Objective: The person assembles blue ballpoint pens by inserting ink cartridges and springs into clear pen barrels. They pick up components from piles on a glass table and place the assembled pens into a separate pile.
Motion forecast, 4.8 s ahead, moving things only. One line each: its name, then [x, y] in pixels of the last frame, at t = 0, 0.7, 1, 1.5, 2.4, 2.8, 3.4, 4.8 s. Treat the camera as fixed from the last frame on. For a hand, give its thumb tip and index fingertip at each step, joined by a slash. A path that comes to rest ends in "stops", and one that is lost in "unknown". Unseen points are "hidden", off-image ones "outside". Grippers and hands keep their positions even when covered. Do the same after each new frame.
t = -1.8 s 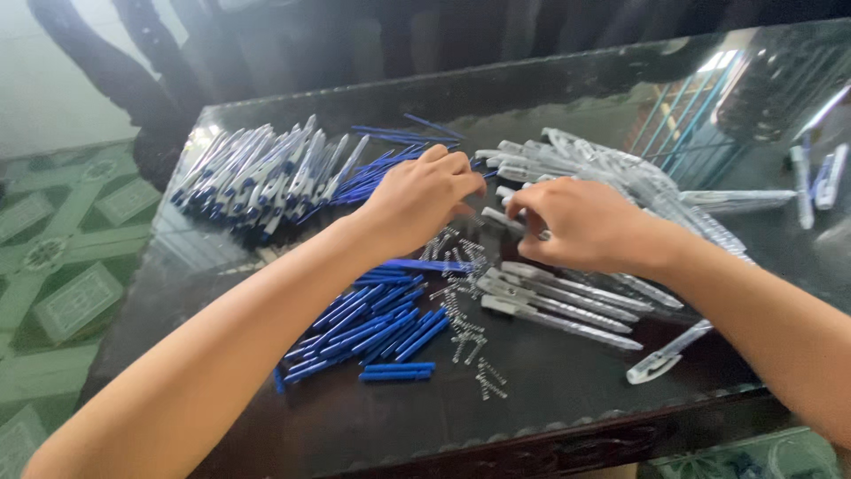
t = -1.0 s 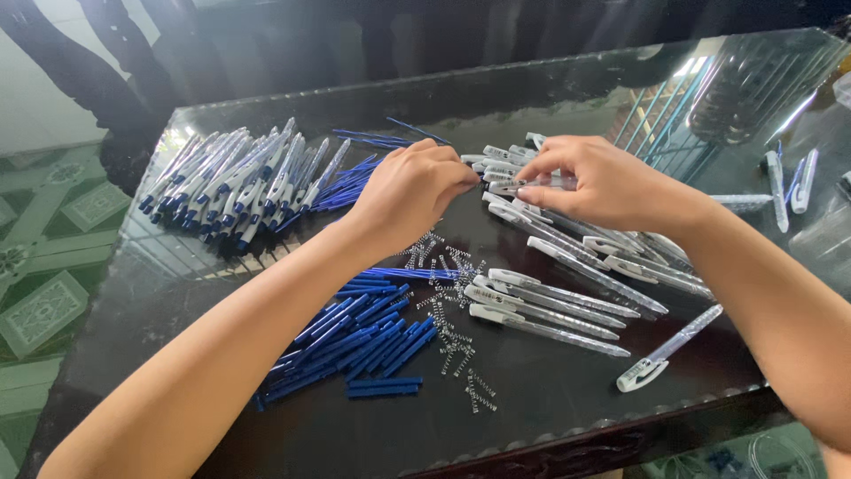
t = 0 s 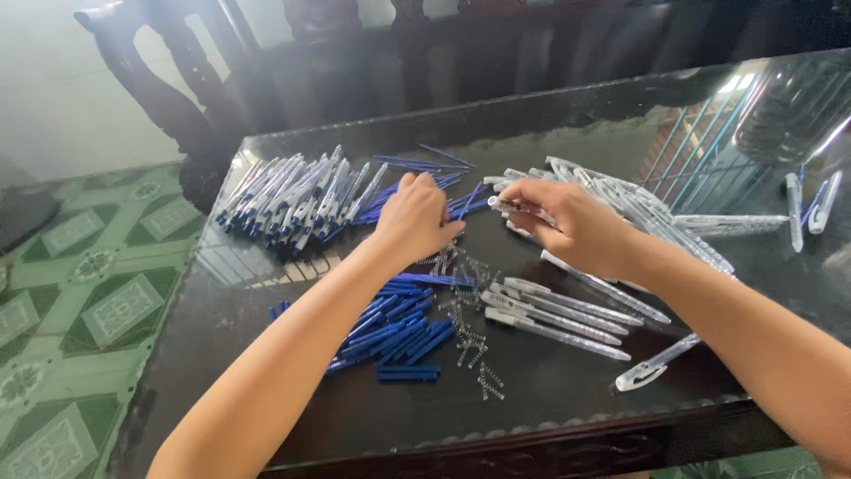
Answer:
clear pen barrel with white clip: [524, 209] [526, 207] [520, 220] [504, 232] [486, 258] [486, 255] [486, 255] [472, 260]
thin blue ink cartridge: hidden [440, 235] [438, 227] [444, 236] [448, 263] [447, 261] [446, 258] hidden
blue pen plunger tube: hidden hidden hidden hidden [372, 293] [405, 269] [416, 264] [439, 268]
left hand: [455, 227]/[436, 223] [385, 247]/[386, 253] [394, 239]/[386, 245] [392, 243]/[394, 251] [365, 294]/[358, 286] [385, 277]/[382, 278] [400, 271]/[397, 272] [441, 274]/[429, 272]
right hand: [512, 221]/[501, 212] [501, 217]/[492, 206] [497, 235]/[479, 221] [490, 244]/[471, 228] [485, 259]/[460, 258] [489, 258]/[459, 258] [485, 256]/[461, 254] [469, 264]/[465, 252]

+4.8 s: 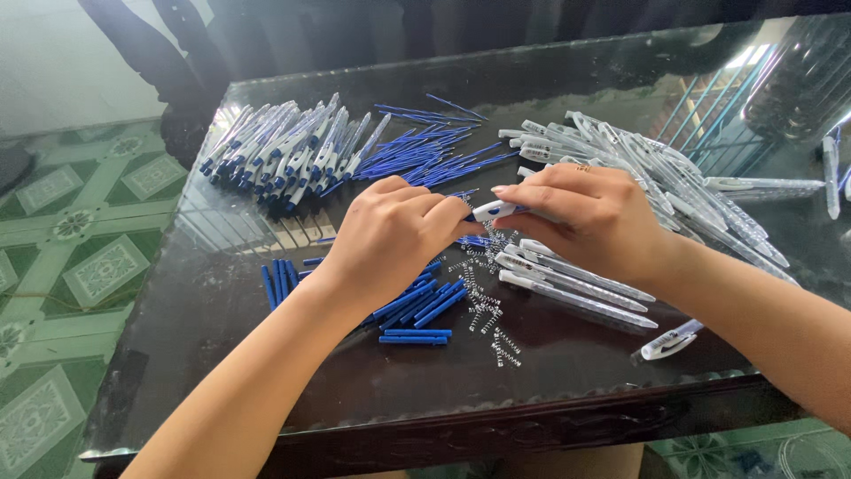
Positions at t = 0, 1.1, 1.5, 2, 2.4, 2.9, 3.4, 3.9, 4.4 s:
clear pen barrel with white clip: [508, 209] [256, 136] hidden hidden hidden hidden hidden hidden hidden
clear pen barrel with white clip: [590, 273] [590, 273] [590, 273] [535, 214] [530, 190] [518, 214] [521, 218] [524, 226] [523, 211]
small metal spring: hidden hidden hidden hidden hidden hidden [479, 229] [488, 227] [490, 214]
left hand: [470, 223]/[457, 221] [281, 147]/[252, 141] [436, 223]/[445, 212] [439, 216]/[434, 219] [443, 215]/[490, 200] [472, 221]/[482, 216] [473, 221]/[461, 224] [470, 230]/[466, 228] [475, 216]/[474, 216]
right hand: [505, 212]/[502, 198] [532, 240]/[525, 221] [532, 249]/[526, 229] [533, 205]/[518, 218] [526, 202]/[520, 194] [525, 223]/[506, 211] [525, 231]/[506, 215] [522, 242]/[529, 232] [521, 225]/[520, 227]

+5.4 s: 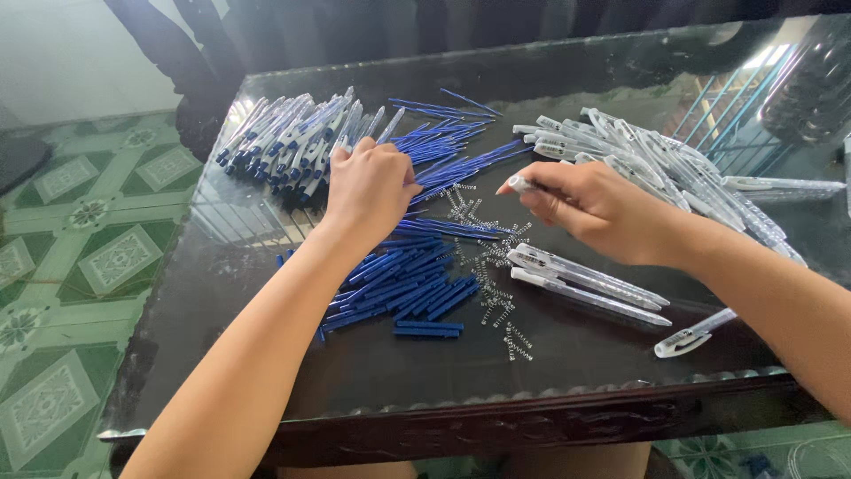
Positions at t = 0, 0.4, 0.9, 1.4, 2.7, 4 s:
clear pen barrel with white clip: [529, 188] [536, 176] [536, 174] [517, 201] [524, 196] [520, 189]
thin blue ink cartridge: [445, 180] [464, 162] [474, 168] [478, 198] [469, 197] hidden
blue pen plunger tube: hidden hidden hidden hidden [397, 196] [485, 195]
left hand: [419, 186]/[405, 192] [420, 168]/[413, 167] [432, 164]/[426, 165] [468, 213]/[457, 191] [411, 209]/[412, 206] [477, 209]/[481, 196]
right hand: [528, 198]/[515, 209] [540, 183]/[523, 179] [543, 181]/[517, 171] [536, 206]/[497, 194] [538, 199]/[506, 193] [529, 193]/[527, 185]

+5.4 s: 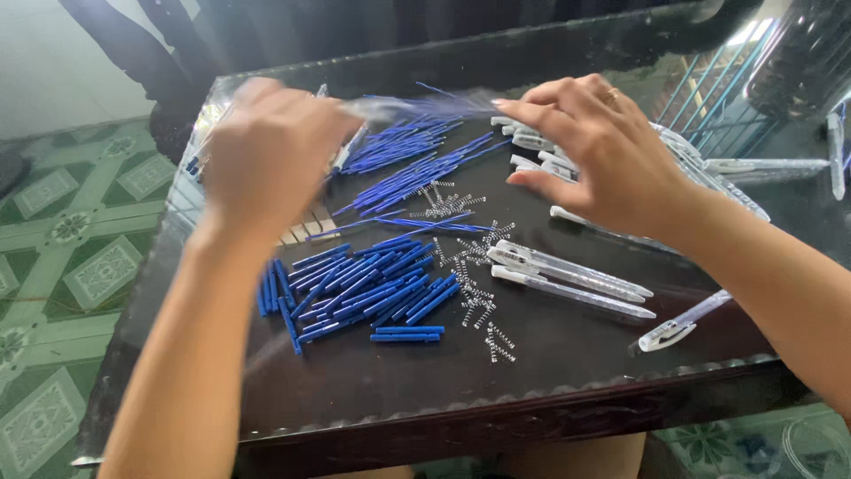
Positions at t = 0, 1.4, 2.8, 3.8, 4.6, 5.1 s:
clear pen barrel with white clip: [576, 269] [576, 269] [520, 186] [487, 195] [514, 180] [512, 183]
left hand: [336, 112]/[338, 132] [425, 209]/[422, 205] [457, 220]/[457, 220] [461, 209]/[446, 208] [418, 198]/[413, 198] [416, 182]/[403, 192]
right hand: [512, 181]/[501, 104] [526, 239]/[527, 225] [514, 199]/[516, 197] [491, 208]/[475, 183] [512, 193]/[491, 160] [511, 192]/[484, 178]

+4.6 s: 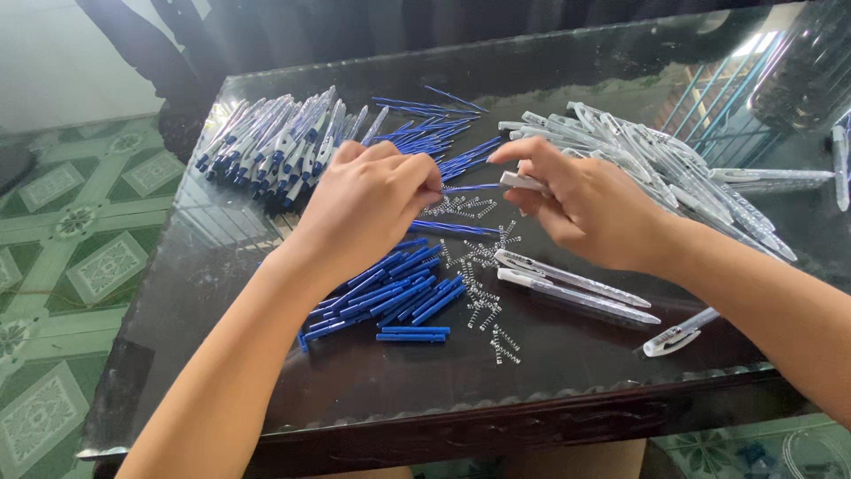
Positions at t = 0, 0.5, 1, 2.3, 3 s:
clear pen barrel with white clip: [525, 182] [525, 185] [518, 195] stops
thin blue ink cartridge: [468, 188] [467, 183] [476, 196] [458, 213] [459, 203]
blue pen plunger tube: hidden hidden hidden [394, 235] [400, 215]
left hand: [426, 200]/[421, 199] [424, 183]/[412, 193] [449, 192]/[439, 200] [380, 244]/[371, 243] [392, 225]/[384, 222]
right hand: [520, 196]/[500, 163] [519, 195]/[493, 181] [513, 206]/[475, 185] [517, 210]/[492, 202] [517, 201]/[487, 195]

